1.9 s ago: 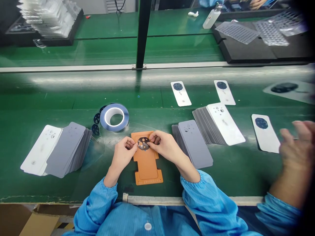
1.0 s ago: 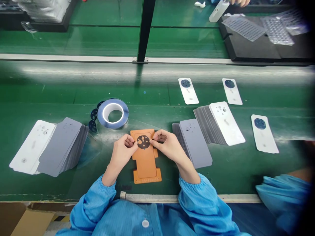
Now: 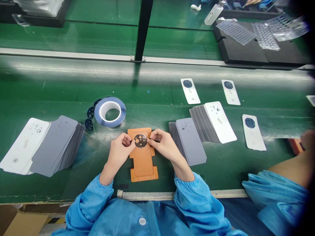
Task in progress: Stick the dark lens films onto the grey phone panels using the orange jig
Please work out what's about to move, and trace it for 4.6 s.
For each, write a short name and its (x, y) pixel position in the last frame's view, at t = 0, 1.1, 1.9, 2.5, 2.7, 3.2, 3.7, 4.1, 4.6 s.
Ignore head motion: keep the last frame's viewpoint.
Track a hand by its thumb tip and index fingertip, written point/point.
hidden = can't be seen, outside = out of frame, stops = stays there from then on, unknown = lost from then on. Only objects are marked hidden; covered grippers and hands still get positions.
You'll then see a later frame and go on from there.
grey and white phone panel: (191, 141) (191, 142) (144, 160) (142, 158) (140, 158) (124, 167) (137, 91) (132, 89) (140, 86)
round dark lens film: (141, 140) (138, 145) hidden hidden hidden (118, 152) (135, 81) (129, 81) (138, 77)
left hand: (134, 142)/(131, 143) (131, 144)/(138, 136) (135, 156)/(131, 134) (137, 157)/(140, 141) (139, 157)/(139, 142) (131, 152)/(133, 151) (93, 151)/(84, 142) (95, 145)/(101, 139) (102, 154)/(103, 143)
right hand: (147, 140)/(151, 139) (182, 128)/(181, 116) (144, 139)/(140, 135) (146, 147)/(138, 138) (147, 151)/(144, 140) (141, 159)/(140, 144) (146, 91)/(145, 87) (142, 102)/(142, 100) (109, 137)/(104, 131)

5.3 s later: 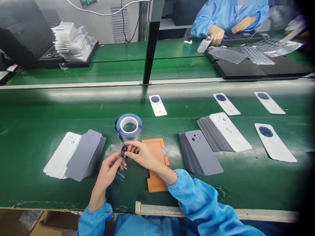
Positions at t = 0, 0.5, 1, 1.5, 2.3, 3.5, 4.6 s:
round dark lens film: (124, 152) (124, 156) (153, 149) (153, 150) (154, 150) (155, 151) (153, 152)
left hand: (123, 157)/(125, 154) (120, 155)/(122, 153) (137, 156)/(136, 153) (147, 151)/(146, 153) (147, 152)/(145, 153) (147, 152)/(145, 153) (141, 160)/(141, 151)
right hand: (125, 153)/(123, 146) (129, 154)/(127, 153) (157, 151)/(155, 149) (158, 153)/(156, 150) (159, 153)/(156, 150) (162, 149)/(164, 148) (196, 137)/(194, 129)

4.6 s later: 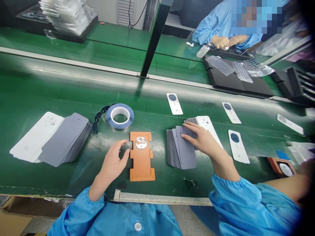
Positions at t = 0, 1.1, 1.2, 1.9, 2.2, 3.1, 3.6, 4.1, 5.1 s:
grey and white phone panel: (187, 147) (151, 151) (144, 154) (144, 155) (145, 154) (144, 99) (141, 94) (176, 106) (176, 106)
round dark lens film: (141, 143) (141, 143) hidden hidden hidden (143, 91) (141, 89) (168, 97) (168, 97)
round dark lens film: hidden hidden hidden hidden hidden hidden (102, 133) (102, 152) (144, 147)
left hand: (127, 150)/(128, 141) (135, 162)/(134, 146) (137, 163)/(134, 146) (137, 161)/(140, 148) (134, 154)/(134, 147) (98, 148)/(89, 140) (103, 141)/(106, 140) (107, 151)/(107, 143) (132, 144)/(130, 141)
right hand: (182, 134)/(181, 126) (156, 139)/(158, 134) (145, 140)/(145, 136) (146, 149)/(140, 140) (144, 158)/(144, 147) (147, 97)/(147, 97) (144, 107)/(143, 105) (109, 141)/(105, 136) (146, 147)/(145, 147)

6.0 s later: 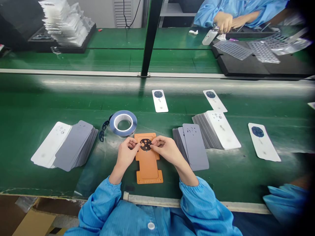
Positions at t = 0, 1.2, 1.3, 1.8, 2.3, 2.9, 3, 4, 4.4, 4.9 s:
grey and white phone panel: (195, 147) (195, 147) (195, 147) (194, 146) (155, 151) (150, 159) (150, 159) (148, 159) (136, 163) (150, 117)
round dark lens film: (146, 144) (147, 144) (146, 145) (144, 146) (144, 146) hidden hidden hidden (136, 148) (148, 107)
left hand: (140, 144)/(137, 144) (140, 145)/(137, 144) (140, 145)/(137, 144) (137, 146)/(137, 144) (137, 161)/(140, 149) (142, 166)/(137, 145) (141, 166)/(137, 145) (141, 160)/(144, 153) (134, 154)/(132, 145) (107, 148)/(99, 140)
right hand: (150, 146)/(152, 145) (155, 146)/(157, 146) (165, 142)/(165, 142) (186, 133)/(193, 122) (157, 134)/(155, 128) (149, 143)/(144, 138) (149, 143)/(144, 138) (151, 160)/(148, 149) (147, 166)/(145, 152) (158, 118)/(155, 112)

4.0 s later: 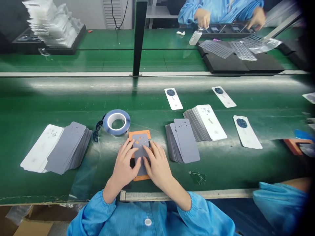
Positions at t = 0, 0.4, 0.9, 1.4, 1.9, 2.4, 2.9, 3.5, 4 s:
grey and white phone panel: (141, 155) (128, 159) (142, 114) (137, 100) (164, 102) stops
round dark lens film: hidden (129, 145) (139, 105) (135, 93) (162, 96) stops
round dark lens film: hidden hidden hidden hidden hidden (106, 145) (111, 151) (132, 152) (140, 143)
blue roll with lens film strip: (117, 122) (117, 122) (117, 122) (117, 122) (117, 122) (114, 126) (108, 118) stops
left hand: (136, 157)/(138, 150) (129, 151)/(127, 143) (102, 148)/(93, 140) (93, 153)/(87, 144) (92, 134)/(90, 129) (101, 142)/(102, 137) (106, 148)/(110, 146) (92, 147)/(87, 141) (131, 145)/(130, 144)
right hand: (145, 156)/(142, 146) (141, 162)/(139, 148) (151, 116)/(148, 110) (142, 102)/(144, 99) (128, 148)/(126, 143) (119, 150)/(114, 145) (112, 149)/(107, 143) (136, 148)/(136, 152) (144, 142)/(144, 137)

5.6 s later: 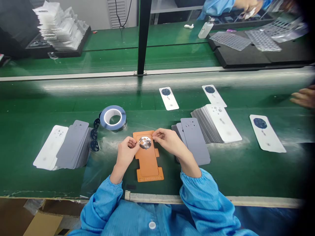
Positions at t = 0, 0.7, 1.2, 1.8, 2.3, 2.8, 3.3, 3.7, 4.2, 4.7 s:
grey and white phone panel: (195, 141) (195, 141) (195, 139) (144, 159) (145, 158) (146, 158) (131, 163) (134, 130) (137, 99) (134, 103)
round dark lens film: (145, 142) (145, 143) (145, 143) hidden hidden hidden (132, 147) (133, 115) (135, 92) (133, 95)
blue roll with lens film strip: (113, 118) (113, 118) (113, 118) (113, 118) (113, 118) (113, 118) (113, 118) (113, 118) (113, 118) (109, 125)
left hand: (139, 144)/(136, 145) (137, 146)/(136, 146) (135, 153)/(136, 146) (143, 158)/(131, 137) (145, 160)/(141, 140) (146, 160)/(144, 142) (130, 153)/(124, 142) (107, 153)/(91, 144) (100, 153)/(96, 146) (101, 155)/(110, 150)
right hand: (152, 137)/(152, 139) (182, 129)/(176, 124) (198, 119)/(194, 117) (150, 142)/(145, 137) (152, 144)/(146, 136) (151, 154)/(147, 143) (146, 163)/(143, 149) (148, 131)/(146, 119) (144, 100)/(144, 95) (110, 153)/(106, 149)

